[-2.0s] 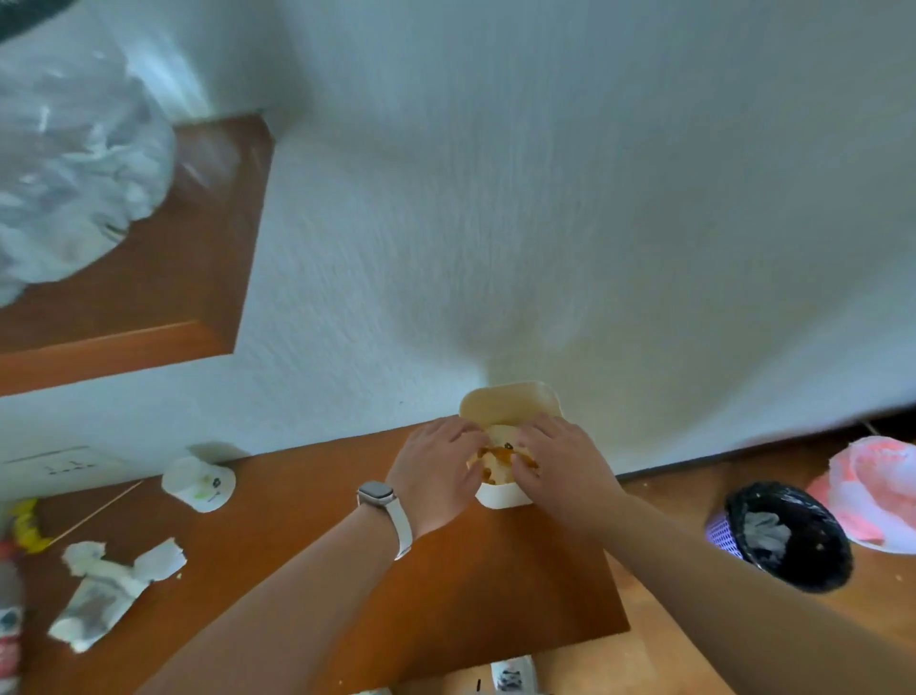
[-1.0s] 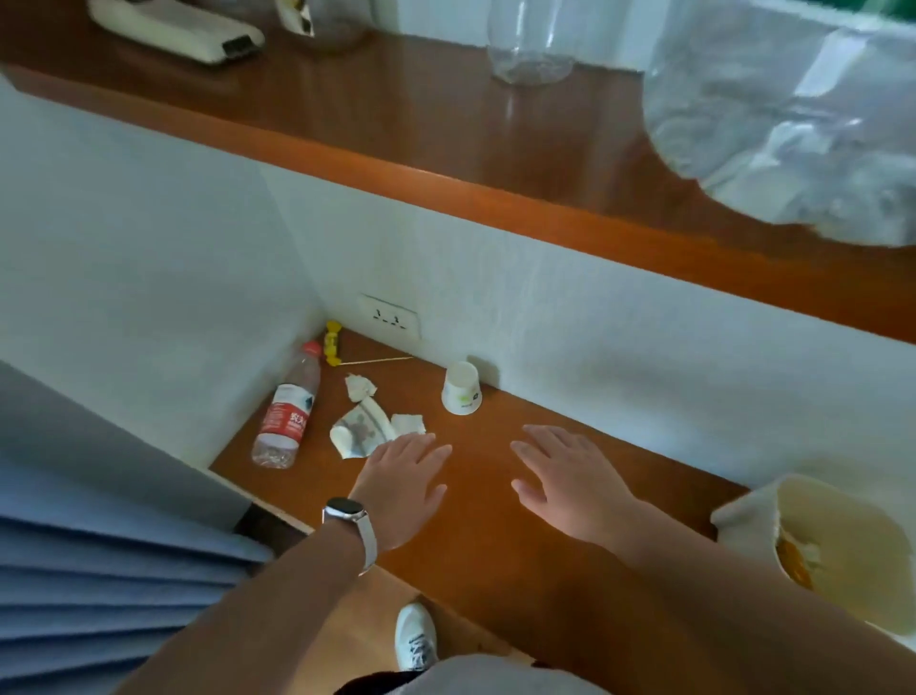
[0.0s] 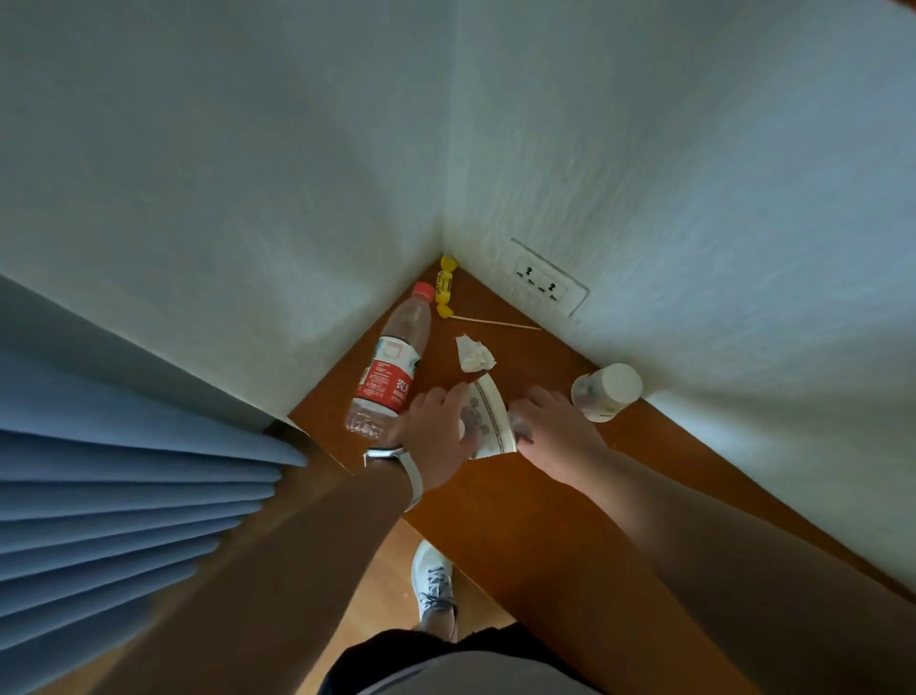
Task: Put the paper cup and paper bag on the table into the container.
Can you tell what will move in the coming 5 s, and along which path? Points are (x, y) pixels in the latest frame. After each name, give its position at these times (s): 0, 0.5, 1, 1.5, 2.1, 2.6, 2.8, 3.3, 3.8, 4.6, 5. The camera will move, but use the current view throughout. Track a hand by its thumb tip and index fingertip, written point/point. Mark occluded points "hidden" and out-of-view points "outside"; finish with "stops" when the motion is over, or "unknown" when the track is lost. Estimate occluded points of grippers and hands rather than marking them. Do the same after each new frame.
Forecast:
crushed patterned paper cup: (485, 418) (496, 433) (598, 463) (858, 623) outside outside outside stops
small white paper bag: (518, 426) (533, 442) (653, 500) outside outside outside outside hidden hidden hidden hidden
left hand: (478, 426)/(465, 381) (490, 441)/(475, 388) (601, 473)/(595, 412) (892, 655)/outside outside outside outside outside (663, 570)/(672, 520) (535, 448)/(537, 425) (539, 446)/(539, 440)
right hand: (516, 438)/(509, 414) (538, 435)/(537, 436) (667, 505)/(660, 505) outside outside outside outside outside (813, 612)/(806, 547) (604, 417)/(624, 370) (606, 418)/(613, 389)

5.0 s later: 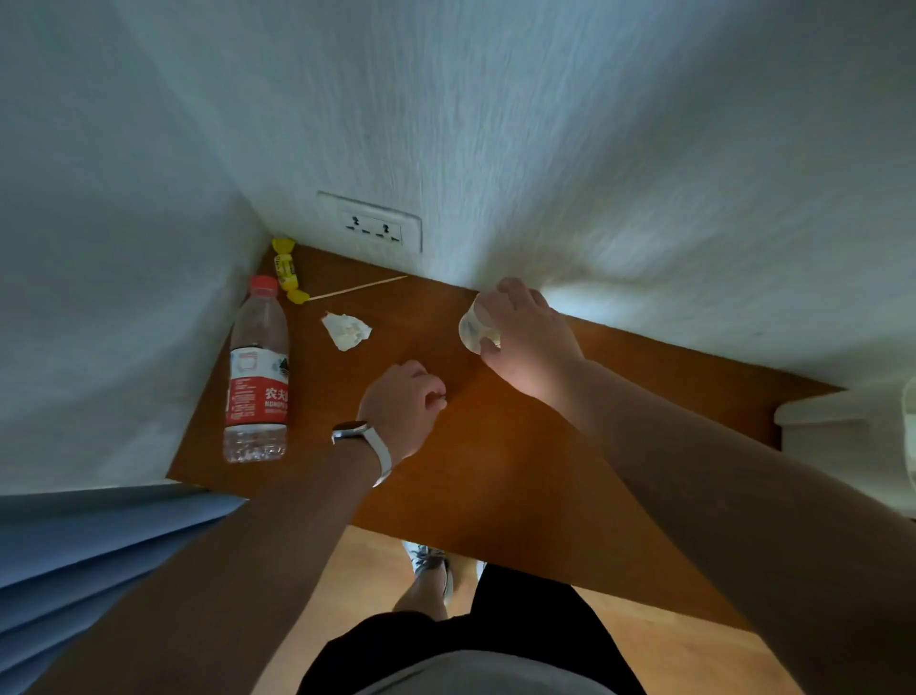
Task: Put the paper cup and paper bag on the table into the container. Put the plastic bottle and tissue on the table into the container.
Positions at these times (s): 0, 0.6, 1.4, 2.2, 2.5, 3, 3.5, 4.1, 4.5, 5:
white paper cup: (477, 325) (489, 348) (622, 373) outside outside outside stops
left hand: (442, 393)/(441, 387) (447, 387)/(445, 393) (568, 386)/(560, 388) outside outside outside (701, 395)/(697, 357) (327, 413)/(322, 367) (266, 401)/(248, 362) (280, 384)/(235, 341)
right hand: (487, 339)/(484, 309) (497, 358)/(496, 316) (631, 391)/(648, 345) outside outside outside (813, 410)/(795, 349) (416, 413)/(414, 355) (348, 381)/(352, 341) (337, 355)/(320, 324)

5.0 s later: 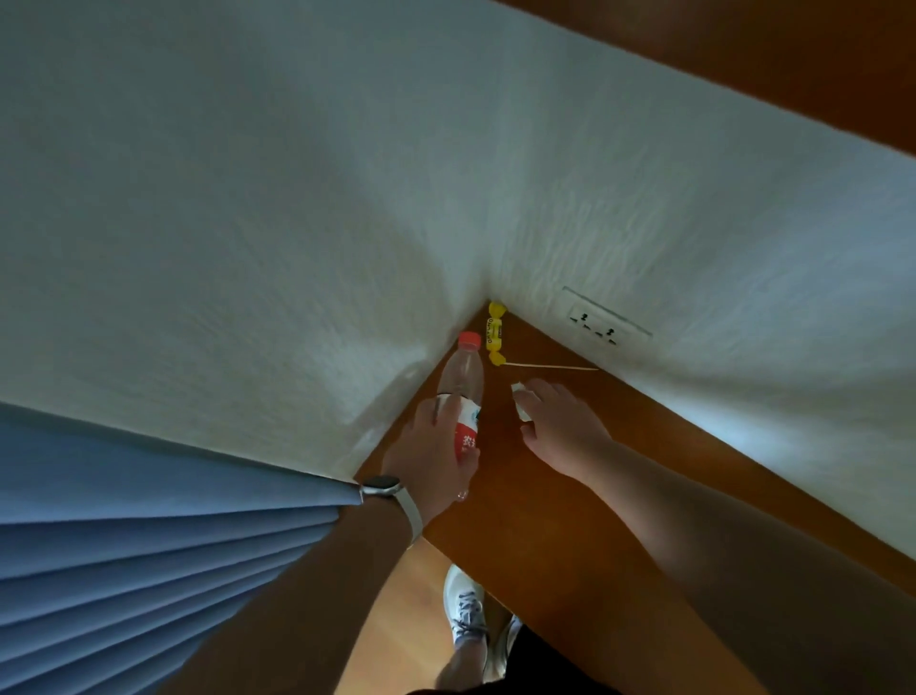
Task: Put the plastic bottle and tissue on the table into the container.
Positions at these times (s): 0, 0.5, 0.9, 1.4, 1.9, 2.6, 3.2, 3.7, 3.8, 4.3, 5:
plastic bottle with red cap: (458, 408) (463, 417) (552, 437) (821, 569) outside outside outside outside outside outside outside
crumpled white tissue: (521, 400) (547, 444) (635, 485) (911, 648) outside outside outside hidden hidden hidden hidden
left hand: (478, 439)/(454, 388) (474, 461)/(454, 403) (553, 497)/(540, 416) (806, 642)/(822, 541) outside outside outside outside outside outside outside
right hand: (523, 425)/(515, 390) (547, 440)/(537, 431) (638, 487)/(630, 463) outside outside outside outside outside outside outside outside

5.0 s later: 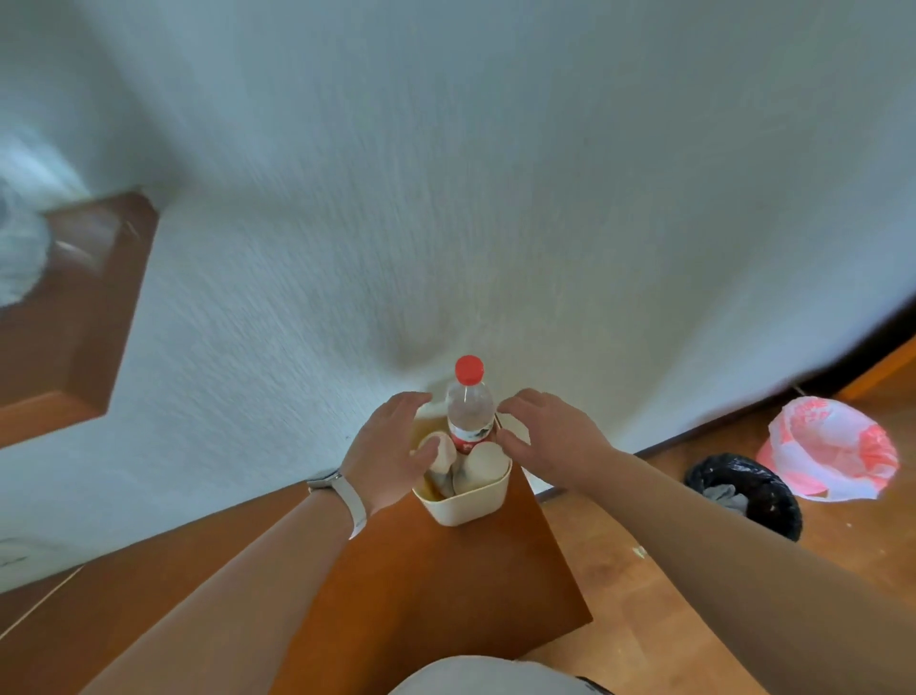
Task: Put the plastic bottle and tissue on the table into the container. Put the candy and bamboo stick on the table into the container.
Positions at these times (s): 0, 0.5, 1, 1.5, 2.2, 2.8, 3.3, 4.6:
yellow wrapped candy: outside outside outside outside outside outside outside (262, 498)
thin bamboo stick: (39, 603) (39, 603) (39, 603) (39, 603) (39, 603) (46, 623) (35, 650) (357, 464)
left hand: (437, 436)/(430, 392) (345, 508)/(342, 468) (95, 650)/(92, 602) outside outside outside outside (226, 537)/(233, 515)
right hand: (497, 427)/(499, 411) (399, 496)/(399, 466) (161, 601)/(177, 558) outside outside (21, 626)/(26, 623) (26, 658)/(32, 654) (348, 522)/(349, 522)

